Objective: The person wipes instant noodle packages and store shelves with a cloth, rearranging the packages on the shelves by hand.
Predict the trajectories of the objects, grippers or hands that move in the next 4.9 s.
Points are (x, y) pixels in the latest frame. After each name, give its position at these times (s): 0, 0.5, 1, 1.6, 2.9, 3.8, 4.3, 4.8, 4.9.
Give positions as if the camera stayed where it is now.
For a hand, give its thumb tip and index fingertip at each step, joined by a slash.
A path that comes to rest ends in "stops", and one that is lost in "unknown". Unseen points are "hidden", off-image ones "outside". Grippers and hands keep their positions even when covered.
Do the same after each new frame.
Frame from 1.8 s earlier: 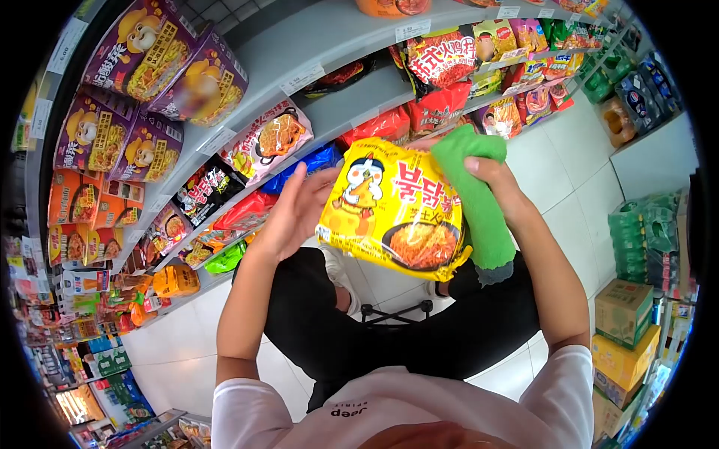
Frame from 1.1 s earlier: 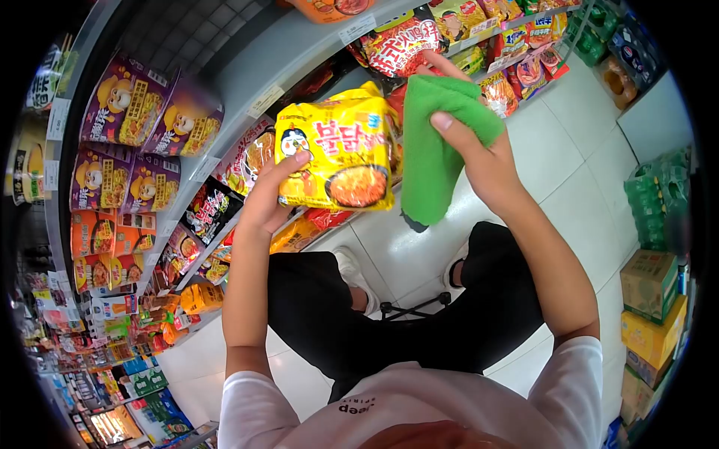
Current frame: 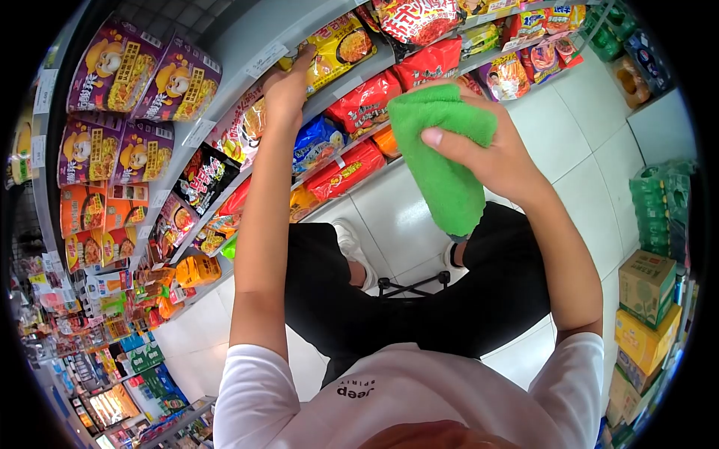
yellow Buldak instant noodle packet: (333, 51) (334, 54) (340, 51) (329, 59) (311, 71) stops
green cleaning cloth: (443, 152) (431, 158) (430, 159) (436, 167) (454, 184) (446, 194) (442, 194) (450, 184) (456, 199)
left hand: (312, 48)/(298, 42) (320, 58)/(299, 56) (334, 77)/(304, 48) (319, 97)/(286, 71) (372, 190)/(356, 176) (386, 168)/(370, 160) (389, 174)/(375, 161) (325, 324)/(358, 300) (417, 395)/(448, 376)
right hand: (420, 136)/(411, 115) (406, 147)/(403, 125) (407, 150)/(406, 127) (421, 152)/(411, 127) (423, 180)/(433, 173) (416, 194)/(427, 185) (414, 196)/(425, 185) (430, 189)/(438, 177) (417, 194)/(426, 184)

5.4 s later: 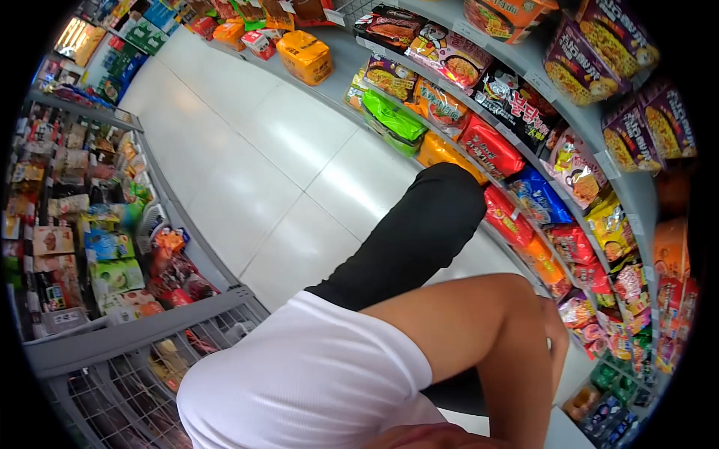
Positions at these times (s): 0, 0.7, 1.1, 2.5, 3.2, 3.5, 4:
green cleaning cloth: (532, 323) (535, 309) (536, 307) (537, 323) (538, 325) stops

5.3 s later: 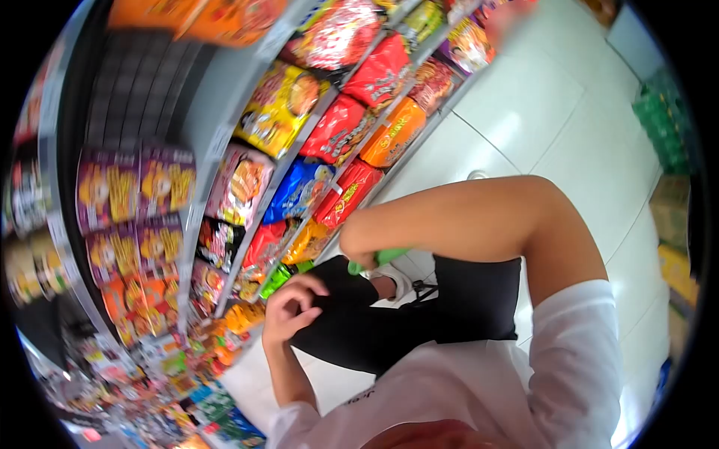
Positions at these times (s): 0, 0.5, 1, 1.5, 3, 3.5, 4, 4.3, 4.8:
green cleaning cloth: (380, 259) (301, 290) (340, 271) hidden (352, 270) (381, 234) (364, 201) (381, 179) (368, 169)
left hand: (322, 312)/(307, 310) (271, 285)/(273, 281) (294, 261)/(297, 267) (272, 282)/(278, 287) (354, 299)/(301, 259) (387, 232)/(346, 205) (346, 209)/(381, 171) (360, 191)/(397, 155) (352, 180)/(381, 150)
right hand: (383, 268)/(370, 258) (317, 278)/(301, 276) (346, 263)/(330, 259) (367, 265)/(359, 265) (315, 273)/(332, 260) (352, 237)/(356, 220) (438, 65)/(435, 74) (405, 28)/(434, 31) (410, 34)/(442, 14)

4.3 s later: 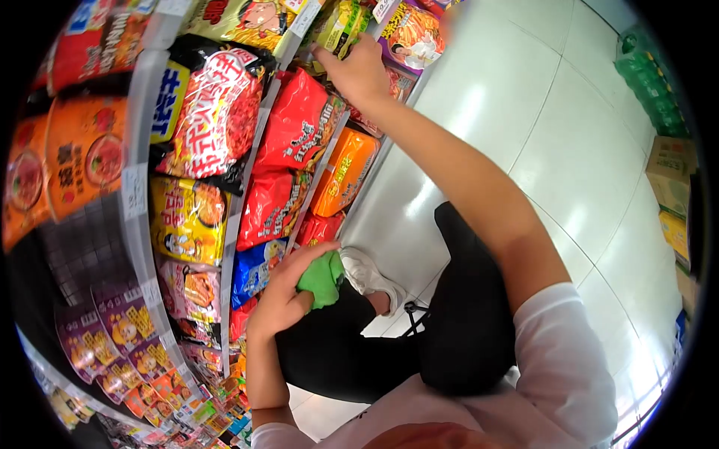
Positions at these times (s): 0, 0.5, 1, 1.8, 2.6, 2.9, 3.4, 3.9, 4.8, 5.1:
green cleaning cloth: (321, 278) (308, 260) (298, 265) (307, 261) (316, 260) stops
lime-yellow and black instant noodle packet: (339, 27) (327, 39) (323, 52) (319, 53) (332, 51) (328, 49) (325, 53) (326, 54) (326, 54) (340, 48)
left hand: (302, 296)/(334, 245) (293, 277)/(319, 229) (284, 282)/(305, 232) (293, 280)/(314, 229) (300, 277)/(324, 227) (302, 275)/(327, 225) (299, 275)/(323, 224) stops
right hand: (316, 52)/(358, 40) (324, 57)/(362, 14) (352, 29)/(338, 25) (340, 34)/(329, 31) (373, 45)/(360, 37) (374, 49)/(361, 42) (348, 46)/(342, 34) (310, 37)/(294, 27) (328, 64)/(324, 25) (315, 63)/(316, 23)

